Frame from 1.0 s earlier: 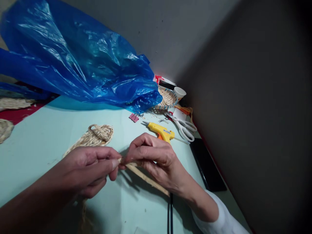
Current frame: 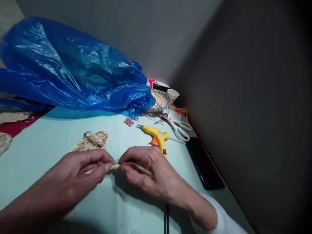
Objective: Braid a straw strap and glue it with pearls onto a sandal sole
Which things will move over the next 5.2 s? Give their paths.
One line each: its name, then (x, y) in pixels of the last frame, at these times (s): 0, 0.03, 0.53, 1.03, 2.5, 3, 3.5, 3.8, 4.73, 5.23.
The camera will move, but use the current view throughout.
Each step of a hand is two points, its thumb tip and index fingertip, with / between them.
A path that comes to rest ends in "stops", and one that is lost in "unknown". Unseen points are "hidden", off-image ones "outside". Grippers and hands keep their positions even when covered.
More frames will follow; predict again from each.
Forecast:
braided straw strap: (116, 167) (116, 167) (118, 170) (106, 173) (110, 178) (95, 172) (93, 145) (91, 141) (93, 137) (95, 138)
left hand: (117, 163)/(114, 175) (117, 163)/(114, 175) (117, 167)/(114, 180) (117, 167)/(113, 181) unknown
right hand: (123, 171)/(121, 175) (124, 171)/(122, 176) (122, 176)/(122, 178) (117, 167)/(121, 169) (112, 179)/(115, 195) (112, 172)/(114, 191) (105, 152)/(112, 156) (98, 150)/(104, 154) (106, 150)/(108, 143) (107, 152)/(108, 143)

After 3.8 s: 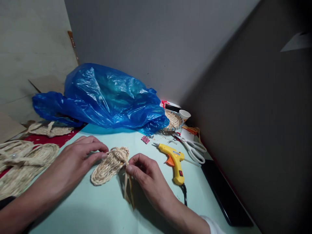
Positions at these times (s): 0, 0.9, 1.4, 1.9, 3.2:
braided straw strap: (119, 156) (118, 152) (119, 154) (130, 165) (187, 196)
left hand: (108, 151)/(108, 156) (110, 148)/(109, 149) (110, 150)/(108, 149) (113, 167)/(116, 141) (193, 195)/(171, 189)
right hand: (126, 166)/(129, 170) (127, 166)/(129, 159) (128, 168)/(129, 159) (139, 173)/(139, 164) (194, 189)/(193, 201)

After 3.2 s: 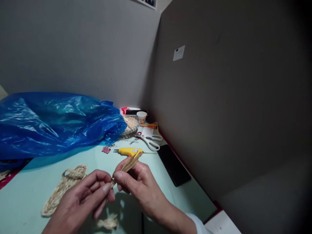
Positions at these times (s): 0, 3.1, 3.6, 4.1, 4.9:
braided straw strap: (114, 182) (74, 175) (68, 174) (83, 179) (107, 194)
large white-handled scissors: (149, 140) (136, 175) (133, 188) (128, 203) (125, 213)
left hand: (113, 179)/(113, 183) (76, 166)/(81, 174) (72, 165)/(82, 167) (85, 171)/(89, 175) (111, 188)/(108, 203)
right hand: (114, 174)/(117, 183) (136, 195)/(135, 188) unknown

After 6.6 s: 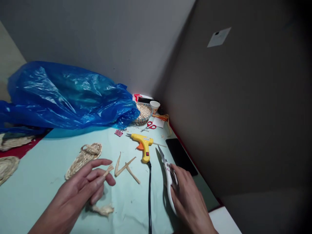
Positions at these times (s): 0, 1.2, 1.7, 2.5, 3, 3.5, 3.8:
braided straw strap: (101, 180) (49, 197) (59, 216) (99, 136) (98, 129) (90, 141) (89, 144)
small woven straw sandal: (83, 161) (83, 161) (83, 161) (87, 162) (86, 161) (86, 160) (86, 167)
large white-handled scissors: (168, 174) (161, 175) stops
straw offcuts: (125, 168) (118, 180) hidden hidden hidden hidden hidden
left hand: (108, 173)/(108, 163) (66, 168)/(68, 161) (62, 190)/(67, 173) (82, 156)/(79, 154) (84, 157)/(81, 160) (85, 159)/(83, 161) (85, 157)/(87, 158)
right hand: (175, 185)/(170, 166) (143, 186)/(135, 190) outside (108, 134)/(106, 135) (103, 129)/(102, 132) (96, 142)/(96, 148) (94, 142)/(95, 148)

